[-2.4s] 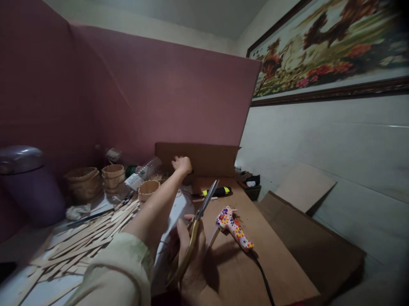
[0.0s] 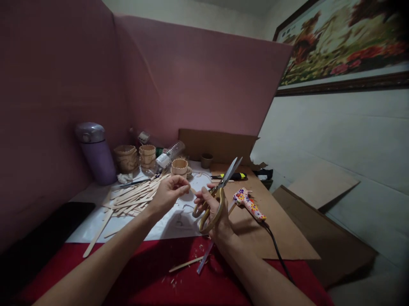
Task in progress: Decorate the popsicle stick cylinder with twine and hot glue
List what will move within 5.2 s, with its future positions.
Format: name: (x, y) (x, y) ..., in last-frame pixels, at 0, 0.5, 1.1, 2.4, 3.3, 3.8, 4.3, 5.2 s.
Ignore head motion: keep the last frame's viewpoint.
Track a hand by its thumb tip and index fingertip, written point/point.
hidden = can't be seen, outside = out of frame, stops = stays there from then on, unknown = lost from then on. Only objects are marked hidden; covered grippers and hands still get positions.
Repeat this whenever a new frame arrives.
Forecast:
gold-handled scissors: (219, 189) (210, 194) (210, 191) (186, 199) (185, 202) stops
small wooden stick piece: (193, 190) (197, 195) (190, 193) (175, 177) (174, 179) (174, 180) (175, 180) (177, 184)
left hand: (193, 187)/(189, 188) (195, 195)/(196, 193) (193, 189)/(192, 193) (176, 176)/(174, 182) (176, 178)/(172, 183) (177, 178)/(173, 184) (177, 179)/(173, 182) (180, 182)/(176, 189)
right hand: (203, 186)/(209, 186) (195, 195)/(200, 191) (190, 195)/(202, 189) (187, 204)/(178, 202) (186, 207)/(177, 204) (182, 206)/(176, 208) (175, 209)/(176, 210) (177, 211)/(183, 217)

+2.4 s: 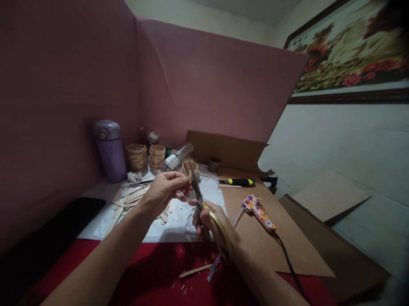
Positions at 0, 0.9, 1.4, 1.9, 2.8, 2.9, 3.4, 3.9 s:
gold-handled scissors: (201, 202) (199, 205) (199, 206) (199, 206) (200, 206) (200, 206) (212, 199) (223, 197)
small wooden stick piece: (190, 179) (189, 182) (188, 182) (189, 182) (191, 186) (192, 186) (197, 198) (202, 201)
left hand: (191, 178)/(188, 184) (192, 180)/(187, 185) (192, 181)/(187, 186) (191, 181)/(187, 184) (195, 185)/(189, 191) (194, 184)/(189, 191) (198, 190)/(190, 191) (205, 203)/(202, 198)
right hand: (204, 208)/(190, 204) (203, 211)/(188, 207) (199, 210)/(188, 210) (191, 212)/(188, 212) (193, 215)/(195, 221) (194, 213)/(195, 220) (199, 202)/(202, 204) (204, 202)/(213, 192)

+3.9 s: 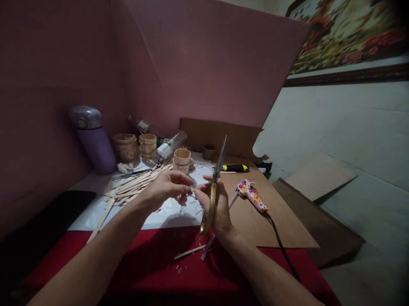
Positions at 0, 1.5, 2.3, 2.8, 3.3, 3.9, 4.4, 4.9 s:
gold-handled scissors: (214, 183) (219, 182) (216, 182) (199, 189) (196, 190) (192, 191) stops
small wooden stick piece: (193, 188) (194, 185) (194, 188) (190, 182) (185, 176) (178, 166) stops
left hand: (196, 190)/(193, 185) (194, 180)/(193, 186) (196, 185)/(193, 188) (190, 176)/(186, 178) (183, 167)/(179, 170) (179, 163)/(176, 165) stops
right hand: (195, 189)/(204, 178) (198, 185)/(208, 180) (196, 186)/(206, 179) (192, 190)/(186, 186) (195, 193)/(184, 187) (190, 196)/(183, 195) (188, 198)/(181, 197) (186, 198)/(181, 197)

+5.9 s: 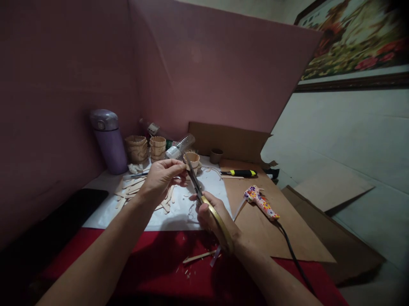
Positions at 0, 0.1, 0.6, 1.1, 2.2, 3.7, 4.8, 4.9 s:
right hand: (201, 203)/(192, 201) (202, 202)/(191, 201) (206, 203)/(192, 200) (205, 202)/(192, 203) (198, 205)/(192, 208) (199, 205)/(193, 207) (182, 208)/(194, 212) (182, 208)/(195, 212)

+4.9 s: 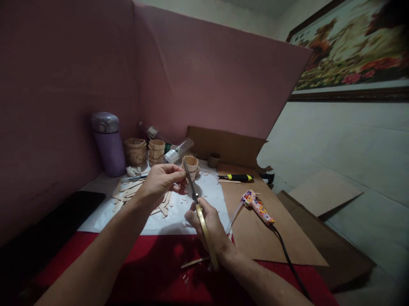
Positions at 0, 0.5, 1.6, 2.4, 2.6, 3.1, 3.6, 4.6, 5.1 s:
gold-handled scissors: (197, 201) (197, 201) (199, 199) (198, 199) (199, 200) (199, 200) (209, 192) (204, 201) (204, 201)
small wooden stick piece: (186, 174) (186, 174) (189, 175) (187, 175) (187, 175) (188, 175) (188, 176) (192, 179) (199, 186)
left hand: (191, 173)/(186, 179) (193, 174)/(186, 178) (191, 173)/(188, 178) (191, 174)/(187, 178) (192, 175)/(188, 178) (192, 174)/(188, 177) (189, 174)/(186, 175) (195, 178)/(191, 182) (201, 181)/(198, 186)
right hand: (181, 212)/(193, 215) (187, 211)/(191, 209) (192, 210)/(193, 211) (190, 209)/(192, 211) (191, 209)/(192, 211) (188, 206)/(195, 213) (205, 195)/(207, 195) (189, 182)/(192, 188) (198, 187)/(198, 193)

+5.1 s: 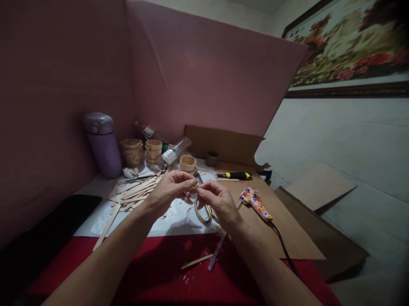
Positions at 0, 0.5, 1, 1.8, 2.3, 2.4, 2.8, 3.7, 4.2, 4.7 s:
left hand: (199, 181)/(196, 186) (203, 189)/(199, 191) (204, 190)/(200, 193) (206, 193)/(204, 195) (204, 188)/(201, 192) (203, 187)/(199, 191) (203, 189)/(199, 192) (205, 187)/(200, 194) (203, 186)/(197, 190) (203, 182)/(200, 185)
right hand: (196, 188)/(197, 193) (202, 187)/(200, 196) (202, 190)/(204, 191) (201, 190)/(202, 191) (204, 186)/(204, 188) (207, 183)/(204, 189) (199, 189)/(200, 195) stops

